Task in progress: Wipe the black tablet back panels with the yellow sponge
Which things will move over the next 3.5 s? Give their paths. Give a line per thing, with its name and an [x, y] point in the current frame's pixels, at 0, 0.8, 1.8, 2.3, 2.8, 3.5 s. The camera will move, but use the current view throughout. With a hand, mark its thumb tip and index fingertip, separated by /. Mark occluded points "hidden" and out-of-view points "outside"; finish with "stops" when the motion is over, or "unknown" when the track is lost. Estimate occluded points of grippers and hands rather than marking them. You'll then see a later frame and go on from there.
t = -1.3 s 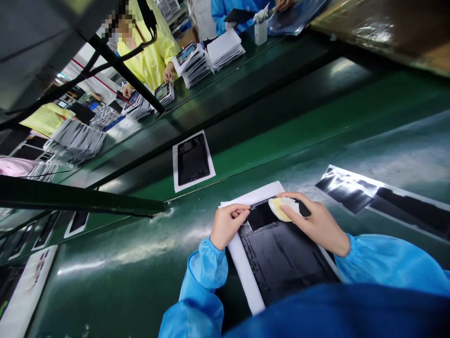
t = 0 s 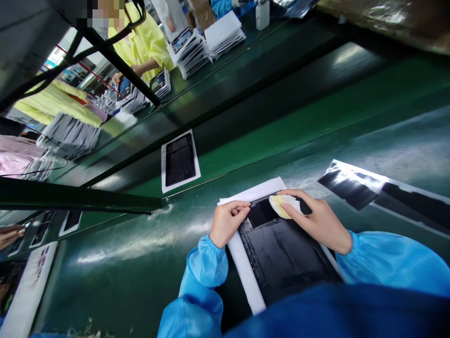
left hand: [248, 209]/[251, 206] [247, 209]/[250, 206] [247, 211]/[251, 206] [248, 211]/[248, 201] [247, 227]/[253, 219] [251, 231]/[256, 228]

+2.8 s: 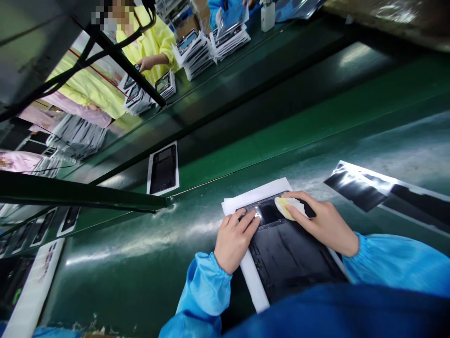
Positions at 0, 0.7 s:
left hand: [252, 227]/[258, 219] [255, 231]/[261, 228]

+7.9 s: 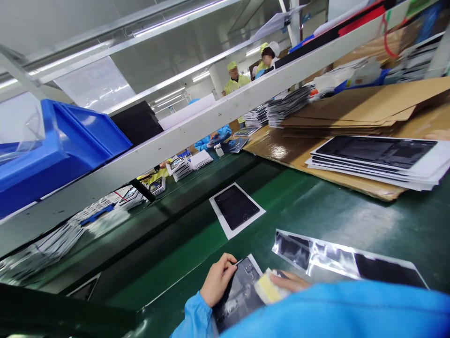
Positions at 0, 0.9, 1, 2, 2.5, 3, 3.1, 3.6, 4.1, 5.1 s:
yellow sponge: hidden hidden [327, 312] hidden hidden [285, 296] [289, 272] [259, 273] [258, 276] [256, 280]
small black film piece: [292, 250] [292, 250] [292, 250] [294, 244] [275, 285] [244, 292] [235, 294] [243, 288] [246, 292] [244, 291]
left hand: [234, 266]/[236, 268] [289, 269]/[288, 248] [296, 264]/[289, 241] [275, 252]/[282, 241] [256, 287]/[260, 264] [225, 285]/[231, 288] [219, 280]/[223, 283] [228, 289]/[232, 285] [231, 291]/[234, 286] [232, 292]/[235, 287]

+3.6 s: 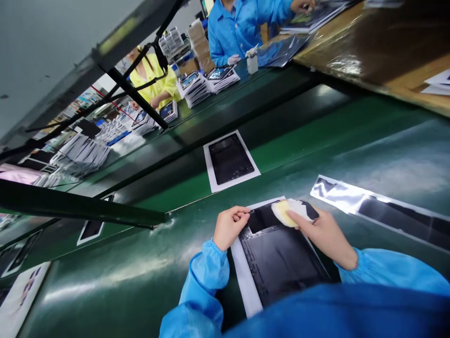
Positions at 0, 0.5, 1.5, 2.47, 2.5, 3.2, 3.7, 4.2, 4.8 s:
yellow sponge: [288, 212] [285, 213] [280, 215] [279, 216] [279, 216] [279, 217] [279, 215] [253, 219] [282, 212]
left hand: [246, 216]/[250, 213] [248, 217]/[252, 214] [249, 218]/[253, 214] [250, 220]/[253, 214] [250, 220]/[253, 214] [251, 220]/[253, 215] [243, 229]/[250, 220] [248, 239]/[255, 230] [242, 238]/[256, 230]

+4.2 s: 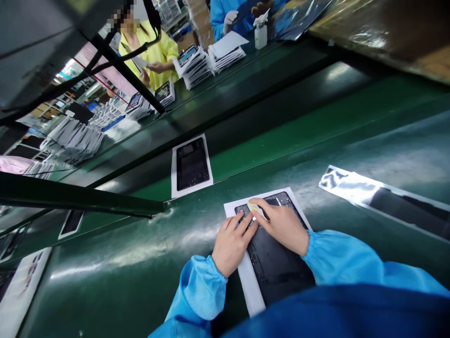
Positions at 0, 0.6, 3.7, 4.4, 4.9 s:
yellow sponge: [256, 210] [287, 204] [317, 190] [287, 202] [278, 206]
black tablet back panel on white sheet: [276, 253] [276, 253] [313, 182] [255, 143] [243, 141]
small black film piece: [267, 211] [268, 210] [304, 160] hidden hidden
right hand: [257, 208]/[251, 202] [281, 203]/[277, 198] [325, 184]/[313, 177] [297, 199]/[285, 191] [279, 202]/[270, 197]

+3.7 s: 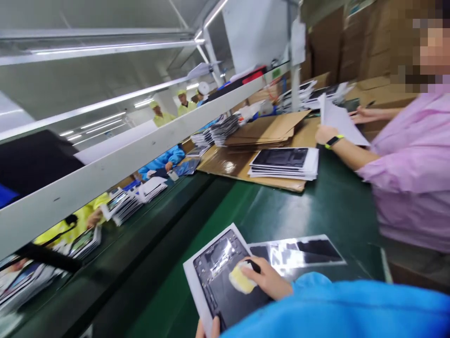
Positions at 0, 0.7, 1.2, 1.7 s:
yellow sponge: [242, 278] [237, 309] [238, 321] [255, 245]
black tablet back panel on white sheet: [225, 279] [185, 258] [176, 261] [173, 269]
right hand: [241, 269]/[235, 266] [240, 298]/[230, 294] [235, 314]/[227, 314] [262, 237]/[253, 228]

